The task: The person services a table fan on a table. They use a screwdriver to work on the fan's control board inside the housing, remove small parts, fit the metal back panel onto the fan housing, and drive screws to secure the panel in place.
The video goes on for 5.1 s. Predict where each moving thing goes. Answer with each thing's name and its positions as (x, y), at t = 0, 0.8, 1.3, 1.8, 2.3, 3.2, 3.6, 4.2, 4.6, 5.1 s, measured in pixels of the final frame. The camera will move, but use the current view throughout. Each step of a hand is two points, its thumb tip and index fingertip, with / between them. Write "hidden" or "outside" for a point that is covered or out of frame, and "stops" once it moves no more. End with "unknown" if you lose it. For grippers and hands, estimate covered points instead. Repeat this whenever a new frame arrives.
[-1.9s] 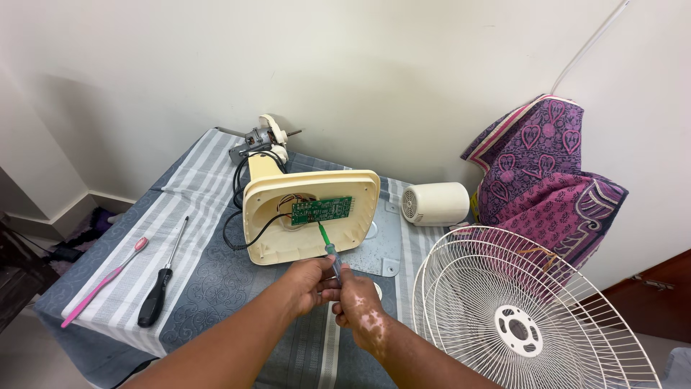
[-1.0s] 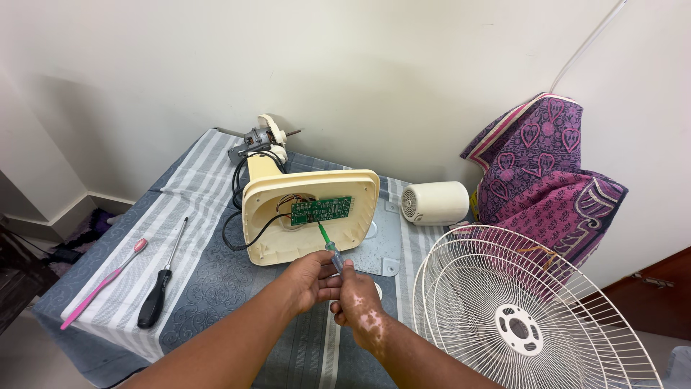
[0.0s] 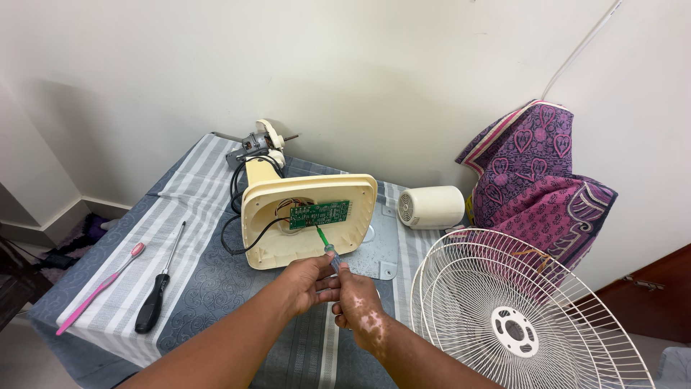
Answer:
green tester screwdriver: (330, 251) (325, 242) (331, 239) (349, 228) (343, 256) (333, 266) (349, 274) (357, 289) (364, 294) (367, 296)
left hand: (331, 253)/(331, 261) (328, 244)/(327, 252) (332, 241)/(336, 249) (351, 233)/(355, 238) (346, 260)/(347, 267) (332, 270)/(338, 279) (349, 283)/(347, 286) (359, 295)/(354, 300) (352, 297)/(347, 307) (341, 291)/(338, 301)
right hand: (343, 264)/(325, 289) (323, 259)/(323, 280) (341, 253)/(331, 275) (363, 240)/(352, 258) (358, 273)/(346, 292) (327, 293)/(323, 307) (334, 292)/(334, 299) (347, 309)/(346, 314) (357, 302)/(359, 316) (358, 305)/(369, 316)

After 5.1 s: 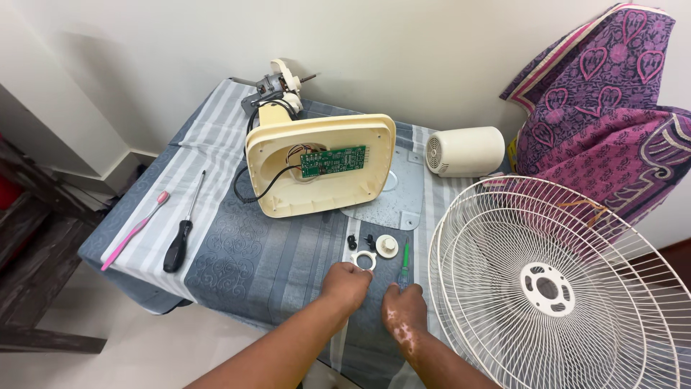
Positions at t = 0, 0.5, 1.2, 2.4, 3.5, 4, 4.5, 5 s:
green tester screwdriver: (405, 269) (387, 251) (393, 247) (383, 228) (375, 220) stops
left hand: (371, 271)/(367, 283) (347, 256)/(343, 267) (337, 242)/(336, 252) (320, 245)/(322, 253) (311, 251)/(317, 257) (313, 251)/(316, 257) (267, 204)/(243, 204) (257, 189)/(255, 200)
right hand: (393, 284)/(407, 296) (377, 278)/(401, 279) (389, 272)/(394, 293) (353, 276)/(380, 263) (354, 291)/(375, 271) (356, 292)/(375, 269) (369, 234)/(372, 241) (372, 164)/(377, 166)

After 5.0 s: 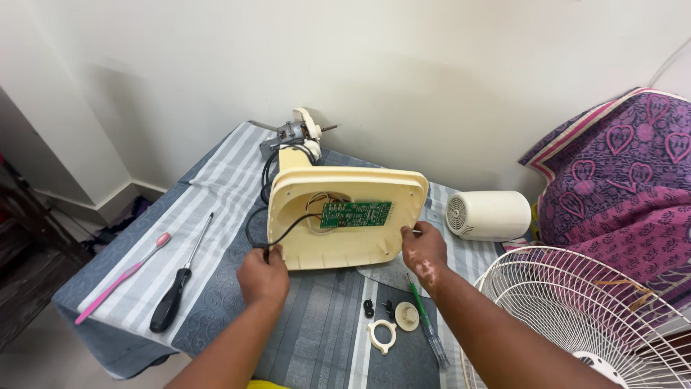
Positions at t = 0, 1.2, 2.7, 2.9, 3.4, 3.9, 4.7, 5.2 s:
cream table fan housing with circuit board and motor: (345, 217) (337, 149) (323, 121) (323, 121) (340, 152) (340, 204) (340, 214) (339, 215)
black power cord: (266, 245) (241, 165) (221, 144) (221, 144) (243, 178) (251, 233) (251, 245) (252, 243)
left hand: (277, 245)/(272, 256) (262, 175)/(255, 188) (242, 152)/(239, 169) (242, 151)/(239, 167) (261, 183)/(253, 192) (269, 238)/(260, 247) (258, 250)/(257, 249) (240, 239)/(243, 240)
right hand: (404, 228)/(408, 229) (408, 157)/(413, 170) (402, 128)/(406, 144) (402, 128)/(406, 145) (409, 163)/(414, 175) (403, 217)/(408, 220) (400, 230)/(409, 228) (389, 263)/(407, 255)

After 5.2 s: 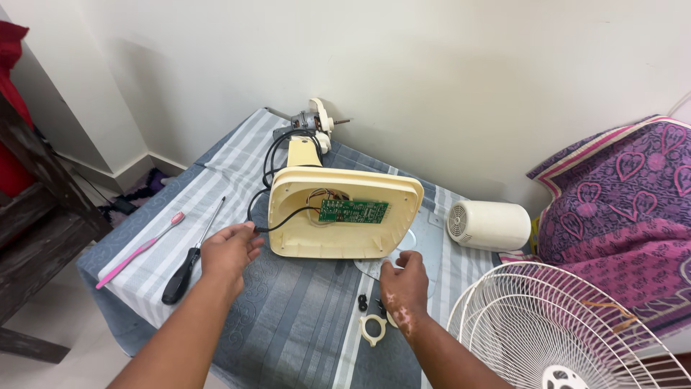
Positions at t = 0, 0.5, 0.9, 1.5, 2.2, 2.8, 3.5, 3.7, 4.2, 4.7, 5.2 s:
black power cord: (261, 229) (264, 233) (265, 228) (269, 212) (267, 221) (268, 216) (273, 209) stops
left hand: (251, 226)/(253, 227) (263, 232)/(263, 229) (262, 226)/(261, 222) (267, 209)/(264, 205) (266, 218)/(264, 214) (264, 214)/(263, 211) (261, 199)/(264, 201) (262, 200)/(263, 201) (260, 203)/(265, 203) (263, 202)/(266, 200) (265, 194)/(267, 197)
right hand: (386, 261)/(403, 255) (369, 281)/(384, 275) (363, 280)/(375, 275) (348, 244)/(356, 240) (348, 252)/(356, 249) (352, 265)/(359, 262) (352, 260)/(359, 257) (345, 250)/(350, 249) (291, 219)/(295, 205) (269, 210)/(278, 202) (267, 216)/(276, 206)

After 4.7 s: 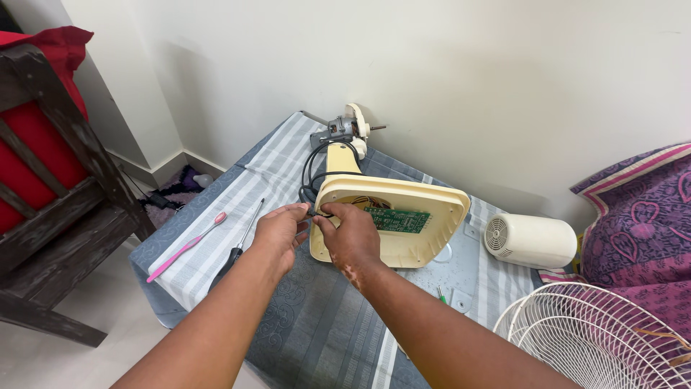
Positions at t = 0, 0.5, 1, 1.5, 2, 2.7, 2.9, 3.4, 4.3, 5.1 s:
left hand: (305, 208)/(308, 206) (309, 201)/(309, 203) (307, 202)/(308, 205) (313, 208)/(315, 205) (312, 204)/(311, 207) (308, 204)/(314, 209) (308, 205)/(313, 211) (319, 217)/(316, 214) (316, 214)/(314, 213) (310, 209)/(316, 217)

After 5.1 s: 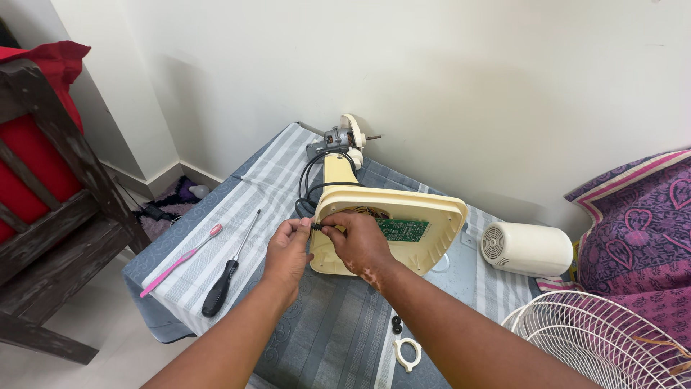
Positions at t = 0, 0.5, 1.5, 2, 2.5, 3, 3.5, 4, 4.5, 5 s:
left hand: (306, 220)/(312, 228) (303, 245)/(311, 247) (374, 289)/(374, 292) (400, 317)/(399, 321) (407, 303)/(406, 312) (413, 278)/(412, 290) (404, 277)/(387, 281) (407, 277)/(380, 277) (401, 273)/(373, 274) (399, 272)/(376, 273)
right hand: (322, 230)/(322, 224) (345, 236)/(342, 221) (412, 313)/(411, 296) (431, 358)/(430, 339) (434, 335)/(442, 323) (441, 293)/(456, 293) (442, 289)/(460, 299) (444, 294)/(464, 306) (452, 288)/(473, 301) (459, 281)/(460, 293)

